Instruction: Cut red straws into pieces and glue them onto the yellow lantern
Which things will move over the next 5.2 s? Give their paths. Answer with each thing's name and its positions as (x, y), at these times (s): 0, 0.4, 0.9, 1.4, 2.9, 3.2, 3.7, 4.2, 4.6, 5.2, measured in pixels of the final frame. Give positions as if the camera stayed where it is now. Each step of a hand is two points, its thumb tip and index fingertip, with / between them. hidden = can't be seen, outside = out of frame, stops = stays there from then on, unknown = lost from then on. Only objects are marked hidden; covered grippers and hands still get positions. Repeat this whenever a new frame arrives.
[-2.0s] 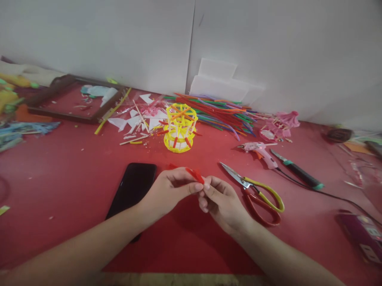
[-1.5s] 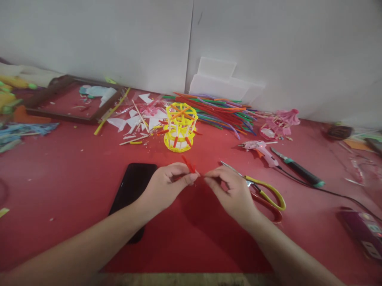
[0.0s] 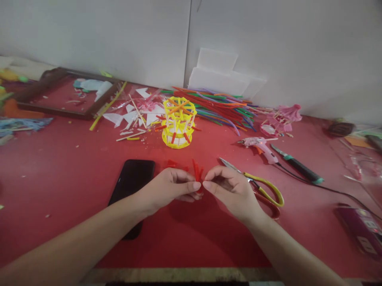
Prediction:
bunch of short red straws: (198, 174) (199, 176) (204, 185) (209, 178) (207, 179) (207, 178) (207, 176) (202, 182) (202, 181) (200, 163)
left hand: (205, 186)/(200, 192) (205, 191)/(202, 195) (208, 204)/(201, 208) (205, 192)/(202, 195) (204, 192)/(197, 192) (200, 189)/(197, 191) (201, 189)/(196, 191) (202, 189)/(197, 193) (201, 187)/(198, 191) (196, 173)/(191, 179)
right hand: (204, 183)/(207, 182) (202, 185)/(205, 184) (200, 196)/(198, 190) (203, 182)/(204, 186) (201, 183)/(201, 187) (201, 182)/(201, 181) (203, 180)/(201, 175) (207, 178)/(205, 179) (207, 177)/(204, 175) (268, 202)/(259, 194)

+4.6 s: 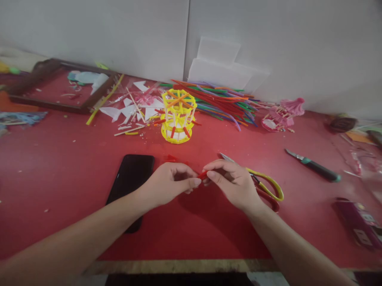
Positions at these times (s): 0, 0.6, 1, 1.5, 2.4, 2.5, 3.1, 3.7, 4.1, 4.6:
bunch of short red straws: (202, 176) (200, 158) (198, 155) (189, 147) (194, 152) (192, 151) (196, 154) (199, 157) stops
scissors with red and yellow handles: (255, 181) (249, 177) (249, 173) (233, 172) (236, 179) (237, 180) (237, 183) (238, 184) (236, 184) (236, 188)
left hand: (201, 182)/(197, 186) (196, 168)/(191, 174) (195, 165)/(189, 170) (187, 156)/(183, 162) (191, 162)/(186, 166) (191, 161)/(186, 165) (193, 165)/(188, 169) (195, 168)/(188, 171) stops
right hand: (207, 172)/(204, 170) (267, 197)/(259, 188) (261, 181)/(267, 181) (225, 182)/(245, 181) (228, 190)/(248, 187) (229, 190)/(250, 187) (229, 196)/(249, 190) (231, 198)/(251, 191) (229, 197)/(251, 191) (228, 201)/(246, 199)

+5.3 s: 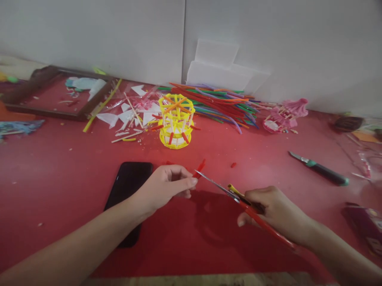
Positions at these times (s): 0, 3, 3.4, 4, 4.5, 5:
scissors with red and yellow handles: (240, 199) (262, 169) stops
left hand: (199, 181)/(192, 185) (163, 159)/(165, 153) (160, 158)/(161, 152) (162, 161)/(163, 154) (163, 160)/(163, 154) (171, 153)/(176, 151)
right hand: (239, 214)/(245, 221) (235, 166)/(231, 169) (206, 142)/(199, 138) (191, 154)/(181, 154) (197, 148)/(190, 148) (183, 161)/(171, 159)

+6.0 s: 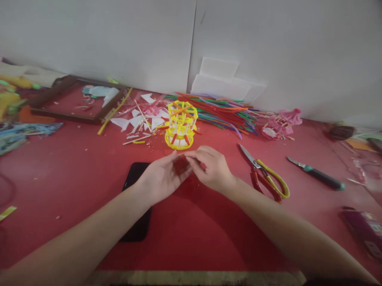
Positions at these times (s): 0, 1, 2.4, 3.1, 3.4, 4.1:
bunch of long red straws: hidden hidden hidden hidden (225, 100) (208, 99)
left hand: (177, 154)/(183, 153) (166, 113)/(162, 105) (198, 175)/(209, 175) (198, 175)/(208, 176) stops
right hand: (193, 158)/(187, 159) (208, 148)/(199, 142) (198, 112)/(199, 107) (202, 112)/(203, 107) (204, 111)/(205, 105) (204, 107)/(205, 101)

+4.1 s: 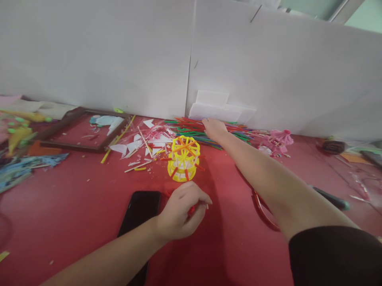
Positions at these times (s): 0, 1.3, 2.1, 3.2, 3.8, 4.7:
bunch of long red straws: (206, 123) (207, 242) (193, 244) (194, 249) (194, 251) (183, 244)
left hand: (202, 205)/(210, 208) (203, 191)/(207, 196) (215, 213)/(219, 225) (217, 216)/(222, 226) (216, 217)/(221, 231) (209, 203)/(220, 217)
right hand: (203, 130)/(204, 124) (224, 218)/(216, 243) (222, 203)/(224, 193) (218, 206)/(219, 202) (218, 207)/(219, 204) (223, 198)/(221, 198)

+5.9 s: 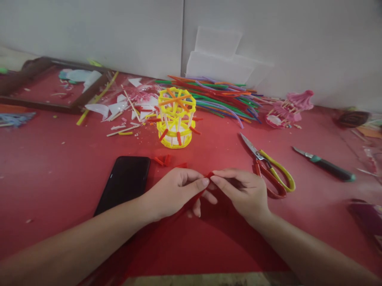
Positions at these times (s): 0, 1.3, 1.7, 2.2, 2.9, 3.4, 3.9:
bunch of long red straws: (152, 228) (141, 234) (182, 197) (234, 118) (260, 113) (196, 118) (193, 123)
left hand: (213, 180)/(212, 195) (214, 188)/(209, 204) (198, 156)/(202, 192) (207, 166)/(211, 166) (216, 182)/(212, 183) (210, 173)/(204, 178) (211, 173)/(205, 175)
right hand: (213, 178)/(211, 176) (216, 184)/(212, 190) (243, 147)/(241, 152) (223, 157)/(227, 162) (206, 189)/(203, 195) (204, 195)/(202, 193) (209, 192)/(205, 194)

